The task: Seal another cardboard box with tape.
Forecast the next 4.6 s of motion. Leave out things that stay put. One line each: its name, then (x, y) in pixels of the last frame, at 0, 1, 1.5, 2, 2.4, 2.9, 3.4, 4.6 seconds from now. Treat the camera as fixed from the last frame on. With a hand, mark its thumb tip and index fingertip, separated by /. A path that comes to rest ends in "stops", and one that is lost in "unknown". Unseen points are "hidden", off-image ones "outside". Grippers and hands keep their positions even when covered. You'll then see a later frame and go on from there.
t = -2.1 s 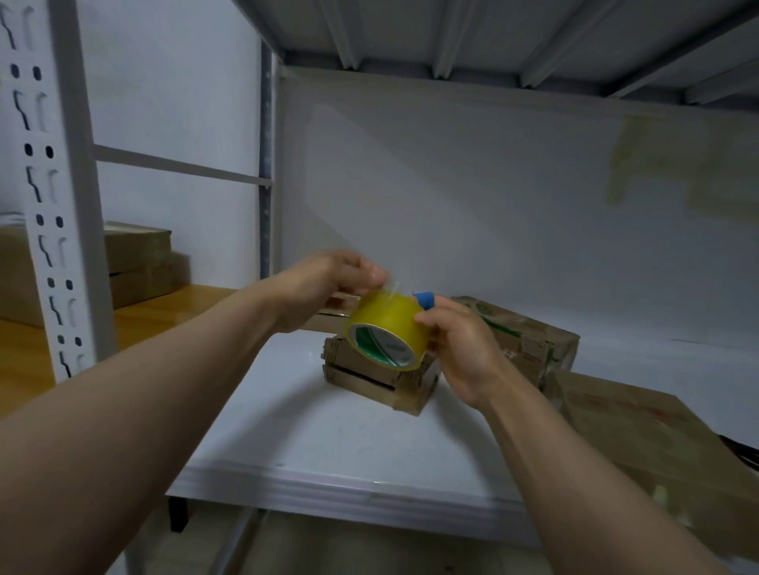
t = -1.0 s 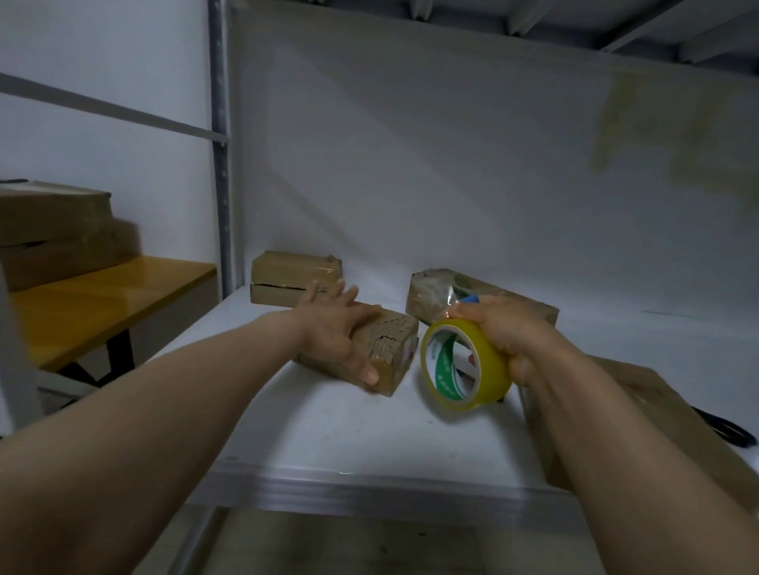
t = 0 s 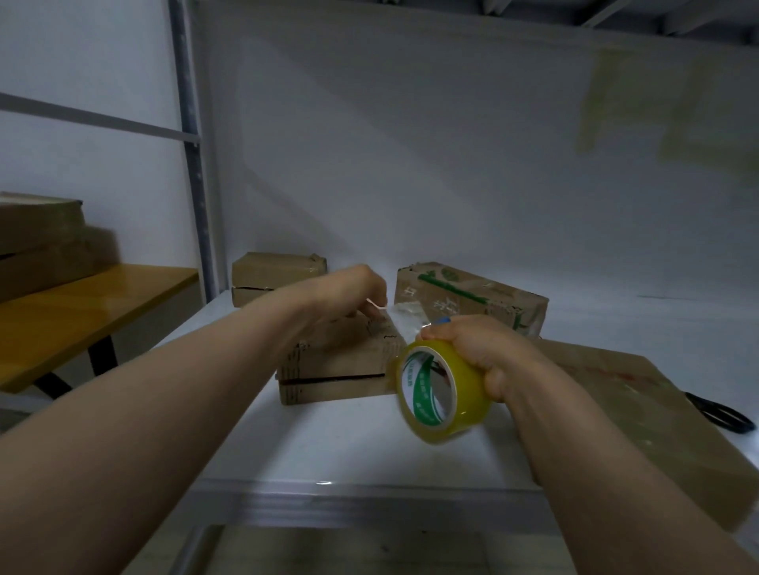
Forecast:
yellow tape roll: (442, 390) (433, 426) (419, 420) (417, 416) stops
left hand: (387, 300)/(383, 313) (384, 293)/(375, 292) (381, 291)/(374, 290) (380, 301)/(375, 298) (375, 299)/(366, 300) (381, 301)/(367, 301) (381, 306)/(370, 306) (371, 291)/(373, 288)
right hand: (412, 334)/(420, 338) (401, 345)/(416, 362) (395, 342)/(407, 358) (391, 339)/(403, 353) (386, 342)/(398, 347) (388, 339)/(403, 346) (385, 336)/(406, 347) (383, 339)/(398, 352)

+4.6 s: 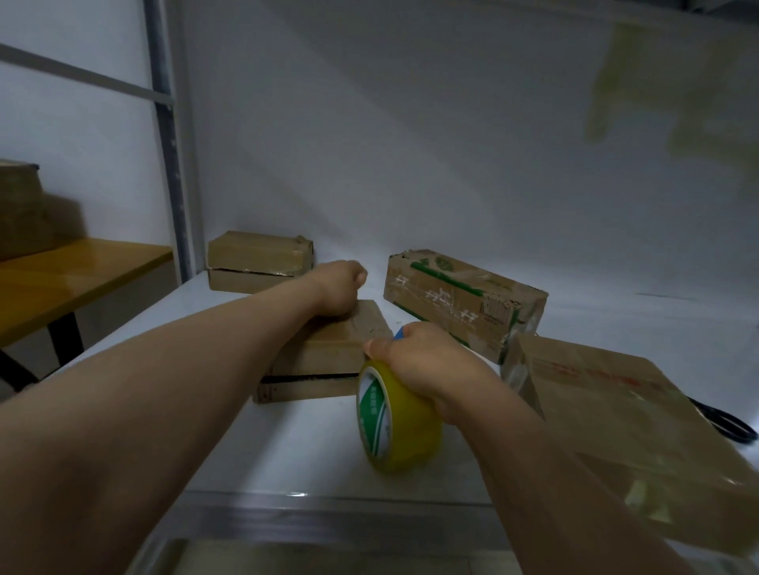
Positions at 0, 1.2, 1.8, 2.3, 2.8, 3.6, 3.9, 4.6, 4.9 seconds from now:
yellow tape roll: (398, 416) (397, 422) (391, 424) (391, 416) (392, 413) (386, 354) (393, 292) (386, 302) (385, 343)
small cardboard box with white barcode label: (324, 350) (316, 351) (316, 350) (313, 345) (315, 344) (303, 326) (317, 345) (313, 347) (310, 347)
left hand: (358, 278)/(361, 275) (387, 364)/(385, 301) (387, 359)/(389, 334) (379, 362)/(385, 332) (348, 393)/(375, 311) (330, 350)/(352, 307) (338, 330)/(359, 298) (352, 351)/(371, 267) (346, 340)/(355, 252)
right hand: (368, 333)/(385, 347) (390, 369)/(388, 350) (379, 369)/(375, 366) (380, 359)/(369, 368) (376, 352)/(363, 379) (363, 293)/(397, 269) (379, 236)/(392, 238) (382, 216)/(407, 239) (386, 261)/(410, 272)

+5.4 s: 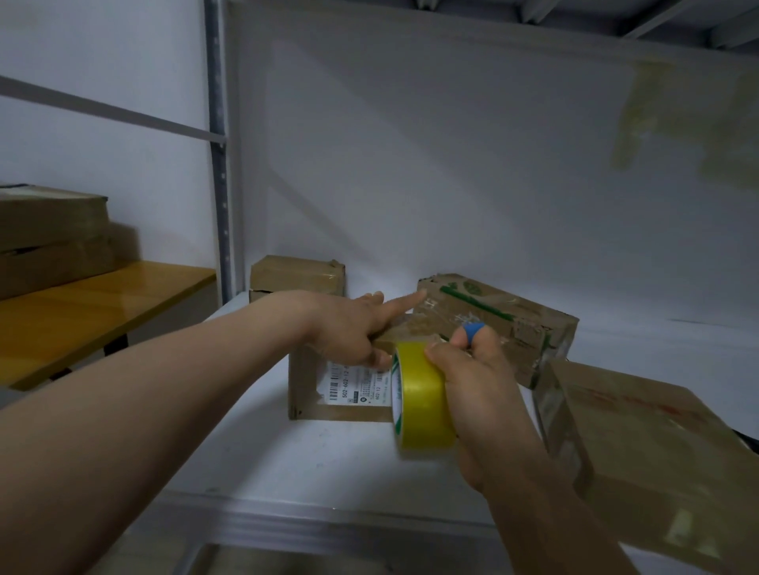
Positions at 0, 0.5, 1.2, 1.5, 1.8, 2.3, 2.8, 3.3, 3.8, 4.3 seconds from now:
yellow tape roll: (423, 395) (412, 428) (413, 424) (390, 426) (389, 419) (390, 419) (389, 417) (384, 416) (378, 434) (356, 431)
small cardboard box with white barcode label: (355, 369) (363, 369) (368, 350) stops
small pink-handled snips: (474, 394) (474, 394) (474, 394) (474, 394) (470, 403) (477, 397) (451, 385) (452, 382) (413, 332) (478, 313)
left hand: (388, 363)/(423, 286) (390, 357)/(430, 311) (428, 345)/(382, 376) (432, 379)/(403, 369) (413, 366)/(405, 360) (423, 356)/(408, 355) (425, 359)/(404, 352) (423, 360)/(401, 352) (430, 386)/(417, 369) (398, 381)/(390, 384)
right hand: (428, 346)/(446, 350) (415, 375)/(437, 390) (413, 344)/(419, 317) (476, 385)/(482, 362) (489, 419)/(487, 408) (470, 357)/(466, 375) (436, 350)/(438, 373) (446, 355)/(469, 375) (397, 336)/(411, 327) (415, 310)/(431, 302)

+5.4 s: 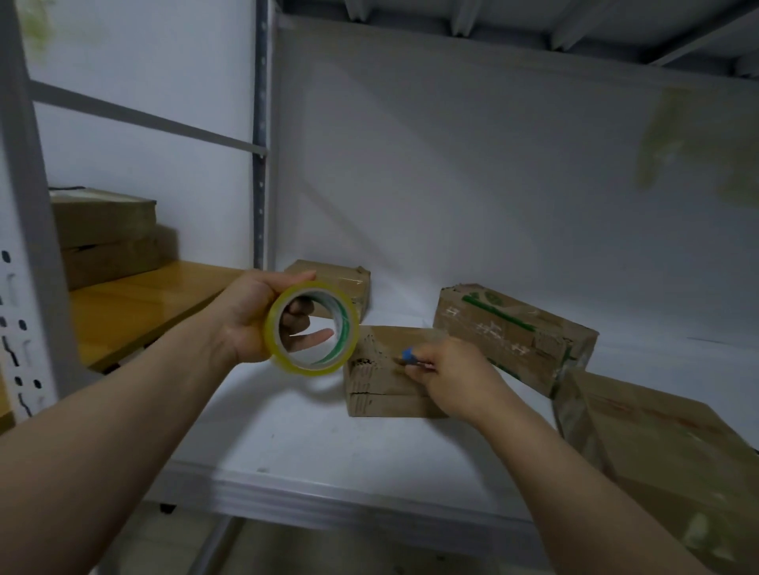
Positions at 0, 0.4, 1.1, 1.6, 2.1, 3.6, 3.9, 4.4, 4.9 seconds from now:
yellow tape roll: (312, 328) (312, 340) (323, 299) (328, 301) (327, 302) (328, 301) (301, 294) (356, 330) (394, 453)
small pink-handled snips: (419, 364) (413, 340) (378, 321) (372, 351) (372, 348) (376, 330) (407, 288) (385, 316) (405, 377)
left hand: (316, 279)/(321, 295) (314, 293)/(317, 304) (373, 374)/(340, 280) (373, 381)/(344, 290) (374, 382)/(345, 292) (375, 378)/(345, 292) (310, 260)/(289, 248) (367, 278)/(371, 280) (369, 302)/(343, 296)
right hand: (406, 363)/(396, 375) (400, 341)/(388, 345) (372, 323)/(374, 325) (372, 353)/(367, 336) (373, 357)/(363, 340) (355, 338)/(369, 336) (387, 282)/(373, 300) (331, 328)/(347, 341) (363, 386)/(369, 409)

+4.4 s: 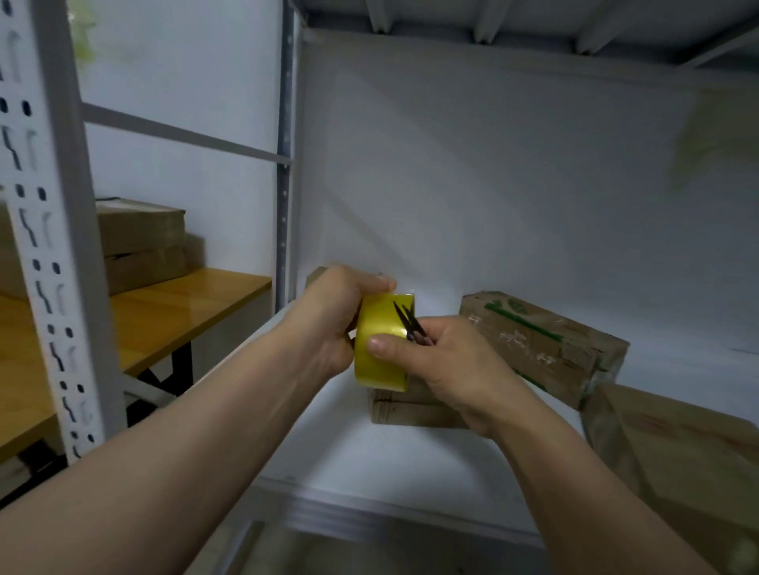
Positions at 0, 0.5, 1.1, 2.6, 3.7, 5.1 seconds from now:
yellow tape roll: (384, 340) (424, 467) (433, 391) (477, 393) (526, 369) (412, 437)
small pink-handled snips: (414, 327) (435, 389) (475, 353) (548, 362) (577, 312) (443, 377)
left hand: (395, 288)/(398, 290) (395, 312)/(368, 305) (388, 276)/(398, 303) (490, 350)/(501, 341) (427, 287)/(433, 325) (397, 322)/(413, 267)
right hand: (362, 339)/(375, 352) (393, 398)/(398, 421) (443, 387)/(436, 380) (520, 404)/(499, 394) (526, 340)/(513, 324) (404, 367)/(414, 399)

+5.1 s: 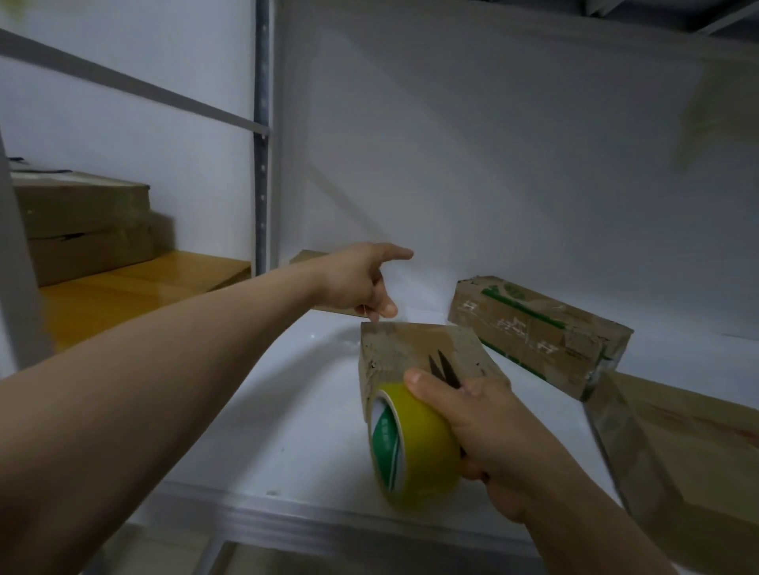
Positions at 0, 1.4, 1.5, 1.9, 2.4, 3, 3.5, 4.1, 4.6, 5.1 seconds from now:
yellow tape roll: (414, 442) (405, 437) (406, 439) (406, 439) (406, 441) (412, 429) (429, 287) (388, 280) (382, 288) (398, 337)
small cardboard box with white barcode label: (429, 363) (429, 363) (429, 363) (429, 363) (430, 365) (428, 362) (434, 350) (409, 361) (413, 363) (393, 382)
small pink-handled snips: (447, 373) (434, 365) (434, 366) (435, 366) (435, 370) (435, 360) (492, 283) (436, 272) (425, 253) (446, 291)
left hand: (392, 311)/(409, 249) (362, 315)/(362, 300) (364, 299)/(371, 296) (356, 377)/(406, 336) (373, 398)/(405, 343) (388, 424)/(391, 330) (390, 343)/(396, 321) (385, 377)/(360, 260) (387, 356)/(385, 297) (372, 353)/(375, 278)
right hand: (404, 363)/(414, 398) (392, 365)/(408, 389) (394, 364)/(411, 389) (395, 366)/(417, 394) (398, 365)/(415, 403) (402, 358)/(400, 396) (449, 265)/(437, 277) (392, 267)/(395, 278) (375, 239)/(389, 269) (397, 277)/(410, 309)

